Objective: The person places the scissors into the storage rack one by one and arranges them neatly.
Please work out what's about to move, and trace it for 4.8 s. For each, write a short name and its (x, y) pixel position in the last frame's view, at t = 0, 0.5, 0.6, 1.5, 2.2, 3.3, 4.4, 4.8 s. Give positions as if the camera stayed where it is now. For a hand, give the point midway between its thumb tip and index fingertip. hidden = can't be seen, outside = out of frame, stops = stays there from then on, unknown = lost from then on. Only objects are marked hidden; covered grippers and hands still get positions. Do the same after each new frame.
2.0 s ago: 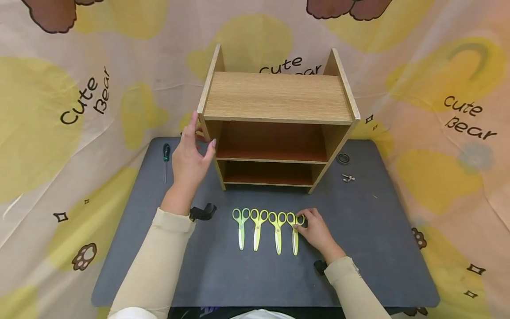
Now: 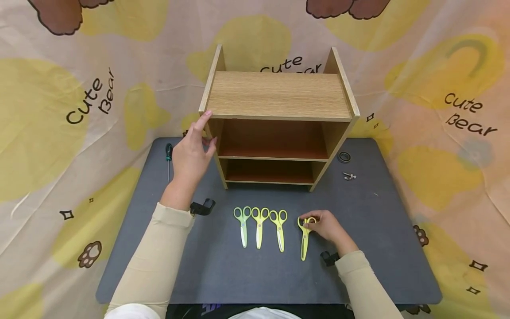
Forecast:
yellow scissors: (306, 234) (305, 213) (305, 208) (340, 162) (337, 122) (332, 100) (333, 96) (332, 95)
right hand: (300, 223) (306, 204) (307, 200) (351, 166) (340, 132) (325, 115) (327, 113) (308, 150)

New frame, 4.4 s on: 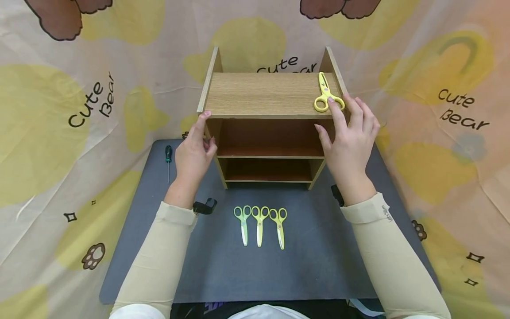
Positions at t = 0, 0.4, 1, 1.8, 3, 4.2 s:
yellow scissors: (280, 225) (280, 225) (280, 225) (279, 226) (282, 227) (284, 195)
right hand: (321, 111) (303, 148) (273, 192) (270, 215) (275, 218) (280, 193)

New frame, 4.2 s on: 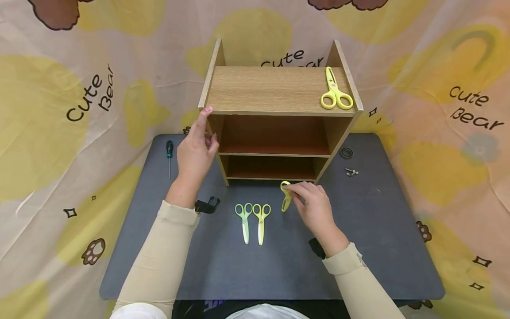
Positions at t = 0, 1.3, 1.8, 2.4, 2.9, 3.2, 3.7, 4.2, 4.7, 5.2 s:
yellow scissors: (288, 195) (306, 155) (310, 138) (301, 115) (301, 102) (301, 95) (302, 92) (305, 90) stops
right hand: (284, 192) (307, 165) (314, 152) (302, 126) (299, 116) (297, 113) (299, 108) (303, 106) (309, 123) (292, 159)

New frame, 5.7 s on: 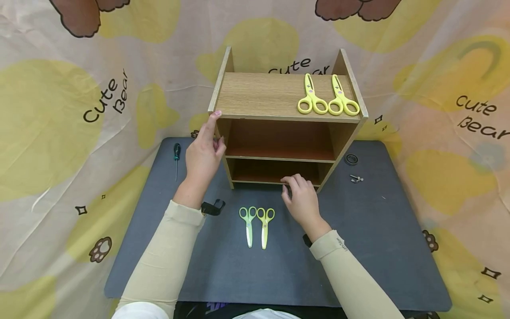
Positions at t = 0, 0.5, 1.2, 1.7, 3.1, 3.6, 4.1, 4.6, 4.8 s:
yellow scissors: (265, 225) (265, 225) (265, 224) (270, 224) (274, 210) (271, 193) (274, 184) (282, 164) (283, 152)
right hand: (281, 184) (267, 203) (264, 218) (272, 218) (274, 211) (276, 199) (276, 187) (283, 172) (283, 163)

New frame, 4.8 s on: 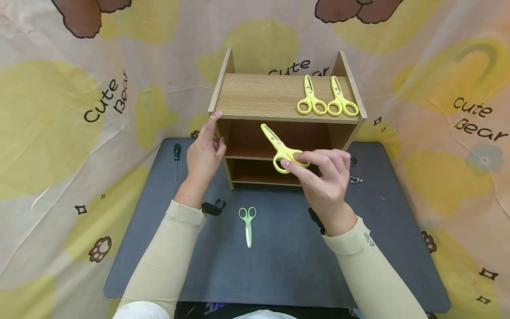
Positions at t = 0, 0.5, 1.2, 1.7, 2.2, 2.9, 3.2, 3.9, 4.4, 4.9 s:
yellow scissors: (283, 151) (278, 119) (275, 103) (277, 98) stops
right hand: (283, 162) (273, 129) (270, 114) (267, 110) (270, 110) (267, 137) (250, 170) (241, 196) (239, 206) (242, 214)

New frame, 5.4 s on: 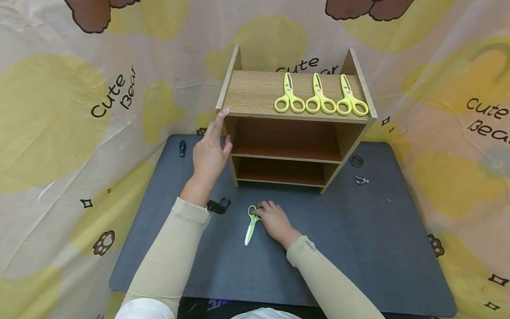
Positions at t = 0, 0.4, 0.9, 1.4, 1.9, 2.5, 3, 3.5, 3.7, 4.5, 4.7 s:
light green scissors: (253, 223) (253, 224) (254, 222) (256, 223) (257, 225) (256, 225) (254, 222) (255, 206) (253, 201) (266, 174) (267, 173)
right hand: (252, 215) (254, 220) (257, 220) (258, 222) (259, 224) (258, 223) (252, 219) (253, 207) (255, 201) (268, 174) (269, 173)

